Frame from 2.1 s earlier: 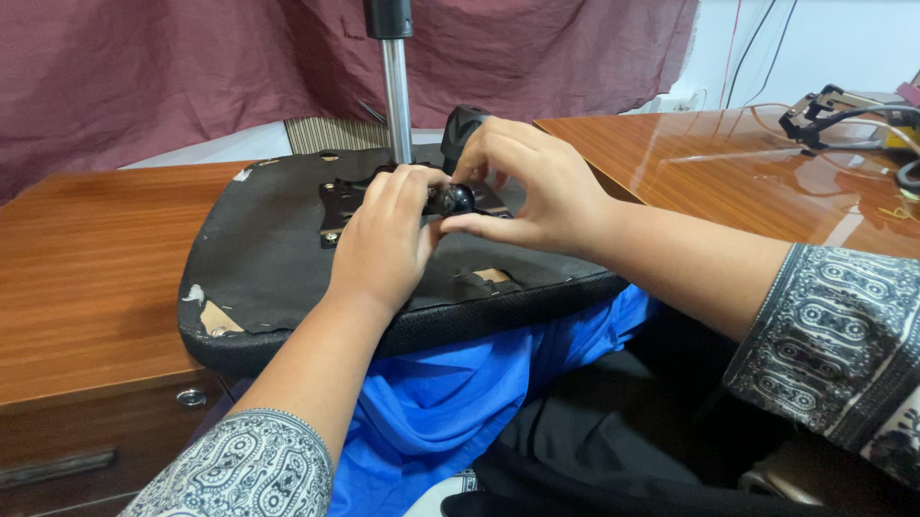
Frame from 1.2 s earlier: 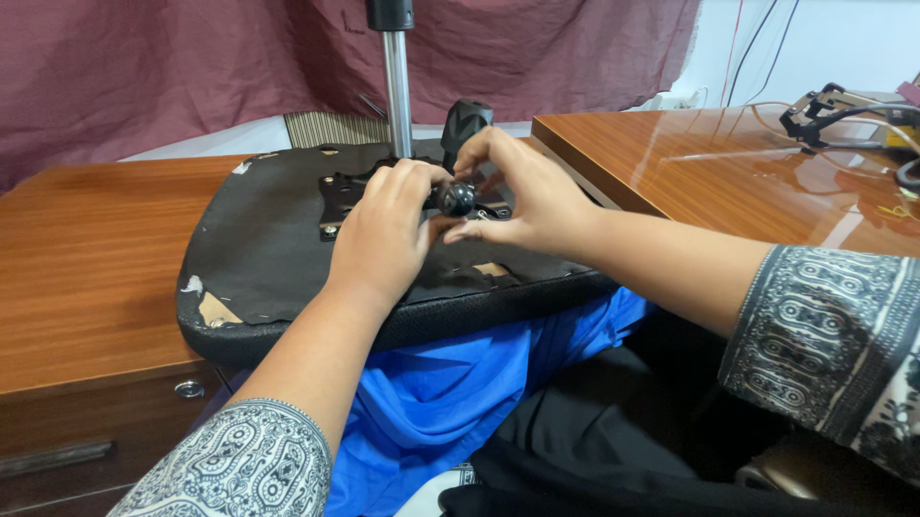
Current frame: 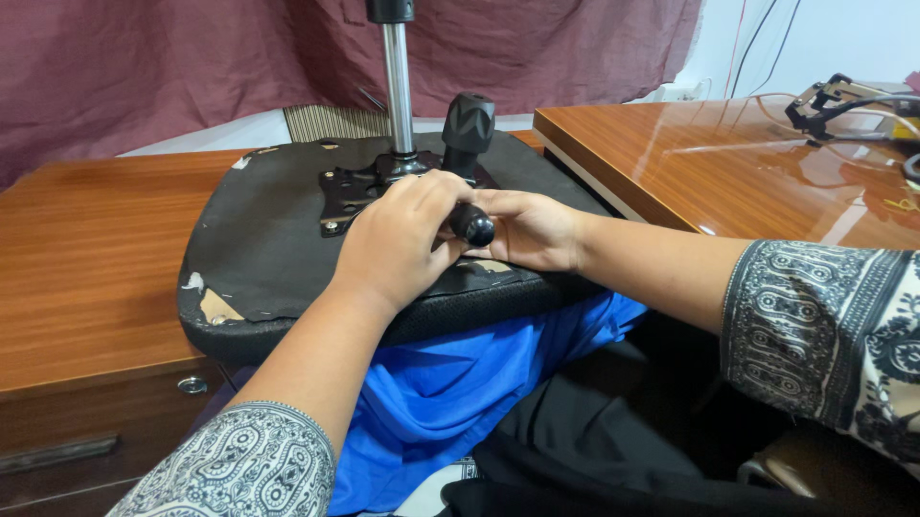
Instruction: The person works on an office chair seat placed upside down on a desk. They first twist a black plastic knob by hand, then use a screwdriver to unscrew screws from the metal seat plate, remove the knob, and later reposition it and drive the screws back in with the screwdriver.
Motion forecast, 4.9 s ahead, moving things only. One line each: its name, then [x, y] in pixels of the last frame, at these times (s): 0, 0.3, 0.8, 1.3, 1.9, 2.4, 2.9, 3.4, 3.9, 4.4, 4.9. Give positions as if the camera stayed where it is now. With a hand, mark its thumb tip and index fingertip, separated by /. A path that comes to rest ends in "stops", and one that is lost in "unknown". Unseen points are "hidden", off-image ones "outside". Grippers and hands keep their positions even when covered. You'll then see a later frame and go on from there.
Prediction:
black-handled screwdriver: [469, 223] [463, 219] [474, 205] [455, 192] [455, 185] [479, 182] [495, 193] [494, 203] [495, 209] [496, 218] [495, 237]
left hand: [464, 242]/[464, 199] [456, 233]/[466, 195] [462, 224]/[479, 183] [444, 217]/[446, 173] [465, 195]/[452, 164] [461, 202]/[468, 169] [475, 213]/[484, 173] [482, 224]/[501, 175] [480, 230]/[486, 186] [473, 239]/[493, 191] [488, 248]/[480, 204]
right hand: [475, 197]/[443, 203] [470, 199]/[442, 191] [475, 187]/[455, 185] [457, 229]/[474, 175] [462, 205]/[445, 175] [479, 212]/[486, 151] [519, 222]/[529, 170] [517, 226]/[509, 188] [513, 235]/[509, 192] [518, 239]/[496, 213] [500, 272]/[490, 231]

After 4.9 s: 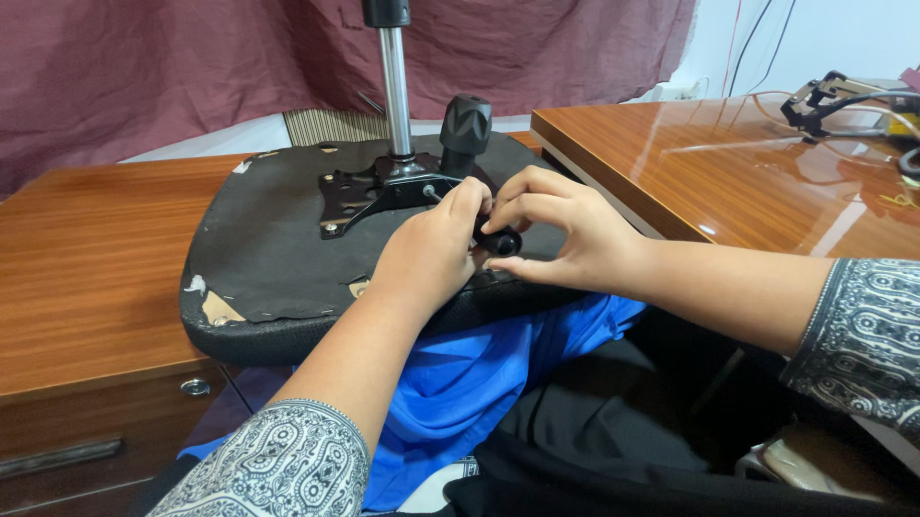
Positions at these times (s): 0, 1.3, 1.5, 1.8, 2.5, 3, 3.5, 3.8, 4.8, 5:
black-handled screwdriver: [494, 238] [502, 214] [503, 215] [499, 215] [504, 224] [501, 219] [502, 219] [506, 224] [505, 202] [506, 211]
left hand: [487, 249]/[479, 205] [480, 234]/[488, 198] [481, 235]/[498, 189] [478, 237]/[489, 199] [489, 245]/[493, 199] [487, 238]/[499, 194] [496, 242]/[502, 198] [496, 244]/[499, 202] [498, 225]/[493, 183] [497, 232]/[493, 191]
right hand: [501, 273]/[490, 232] [507, 241]/[516, 192] [518, 243]/[502, 202] [506, 245]/[518, 201] [505, 252]/[514, 217] [509, 255]/[518, 205] [518, 243]/[504, 204] [525, 251]/[527, 201] [532, 233]/[520, 177] [527, 237]/[522, 192]

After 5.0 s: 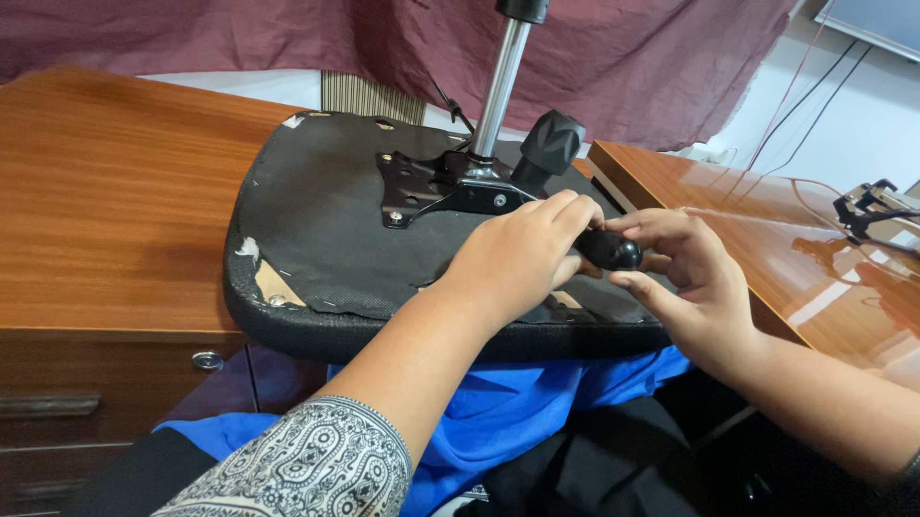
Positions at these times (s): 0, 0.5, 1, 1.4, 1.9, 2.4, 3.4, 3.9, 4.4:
right hand: [621, 280]/[631, 235] [618, 285]/[619, 234] [627, 280]/[623, 230] [621, 281]/[626, 232] [614, 285]/[617, 238] [615, 279]/[622, 233] [618, 291]/[617, 243] stops

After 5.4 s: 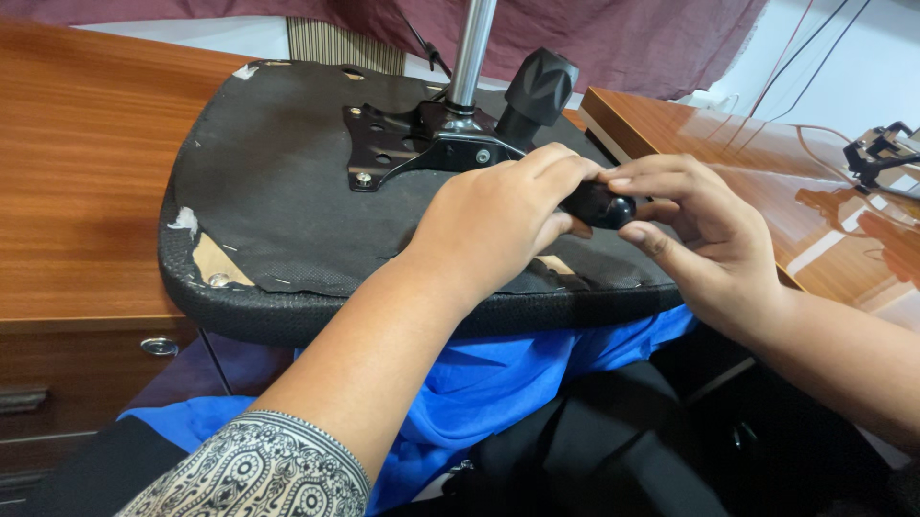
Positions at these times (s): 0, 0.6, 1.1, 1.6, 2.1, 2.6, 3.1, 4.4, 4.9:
black-handled screwdriver: [592, 203] [589, 213] [591, 208] [600, 199] [594, 203] [591, 204] [589, 203] [588, 174] [574, 181]
left hand: [578, 231]/[590, 173] [579, 239]/[587, 183] [584, 237]/[591, 182] [588, 226]/[605, 168] [588, 229]/[594, 180] [581, 230]/[582, 178] [578, 230]/[587, 181] [558, 194]/[581, 151] [556, 211]/[569, 157]
right hand: [628, 237]/[622, 191] [620, 260]/[627, 200] [617, 267]/[636, 186] [628, 239]/[624, 191] [624, 245]/[626, 183] [622, 245]/[644, 185] [619, 240]/[625, 189] [580, 202]/[600, 157] [587, 212]/[618, 165]

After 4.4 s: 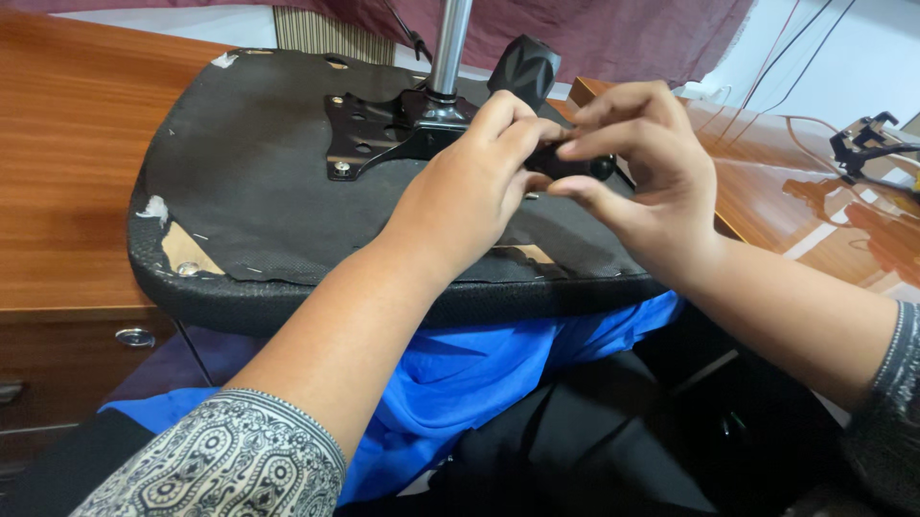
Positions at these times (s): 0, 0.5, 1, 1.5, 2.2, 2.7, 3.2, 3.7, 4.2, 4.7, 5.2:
black-handled screwdriver: [561, 161] [547, 168] [545, 168] [551, 161] [551, 171] [544, 179] [545, 165] [549, 172] [550, 176] stops
left hand: [534, 182]/[554, 139] [531, 199]/[542, 145] [530, 192]/[537, 141] [529, 189]/[550, 133] [520, 188]/[547, 148] [526, 198]/[521, 154] [508, 181]/[521, 145] [518, 183]/[546, 137] [534, 200]/[547, 151] [518, 202]/[534, 158] [522, 200]/[530, 156]
right hand: [553, 189]/[568, 144] [559, 199]/[585, 151] [564, 200]/[591, 139] [591, 199]/[593, 157] [567, 205]/[574, 151] [571, 211]/[595, 150] [580, 195]/[600, 145] [575, 209]/[577, 148] [575, 217]/[589, 142] [565, 212]/[585, 145] [564, 213]/[578, 154]

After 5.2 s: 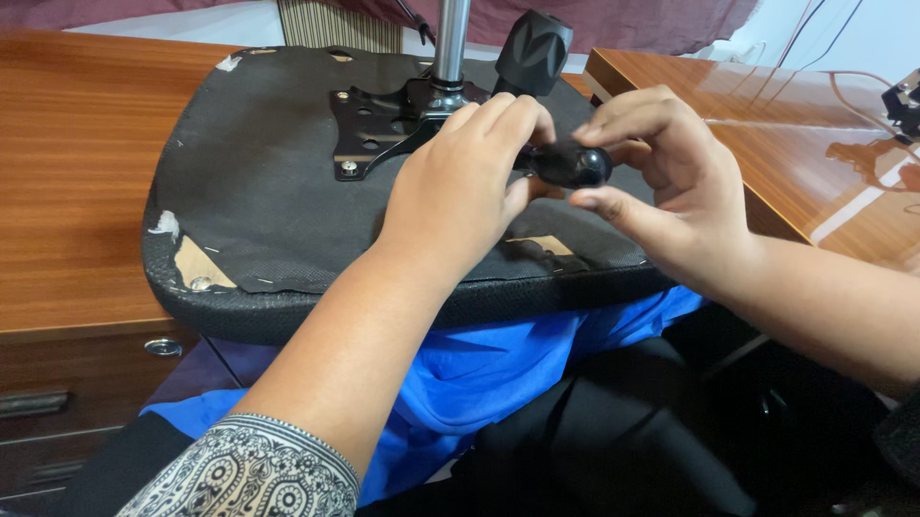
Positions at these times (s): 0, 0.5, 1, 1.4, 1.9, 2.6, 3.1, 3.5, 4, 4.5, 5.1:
black-handled screwdriver: [561, 164] [562, 154] [555, 164] [562, 183] [558, 204] [548, 223] [564, 215] [591, 190] [598, 170] [600, 160] [672, 50]
black office chair seat: [418, 175] [418, 175] [418, 175] [418, 175] [418, 175] [419, 176] [428, 175] [421, 174] [377, 184] [381, 198] [434, 214]
left hand: [533, 186]/[537, 138] [535, 184]/[551, 124] [528, 175]/[544, 125] [534, 202]/[537, 146] [455, 172]/[433, 132] [267, 144]/[194, 158] [246, 145]/[192, 183] [245, 164]/[182, 217] [260, 239]/[164, 288] [337, 310]/[292, 335] [615, 436]/[565, 476]
right hand: [577, 198]/[589, 133] [589, 186]/[601, 120] [581, 200]/[601, 142] [550, 228]/[545, 157] [534, 259]/[522, 202] [542, 311]/[526, 236] [568, 295]/[543, 228] [602, 275]/[575, 208] [615, 231]/[577, 184] [613, 215]/[582, 172] [653, 57]/[631, 59]

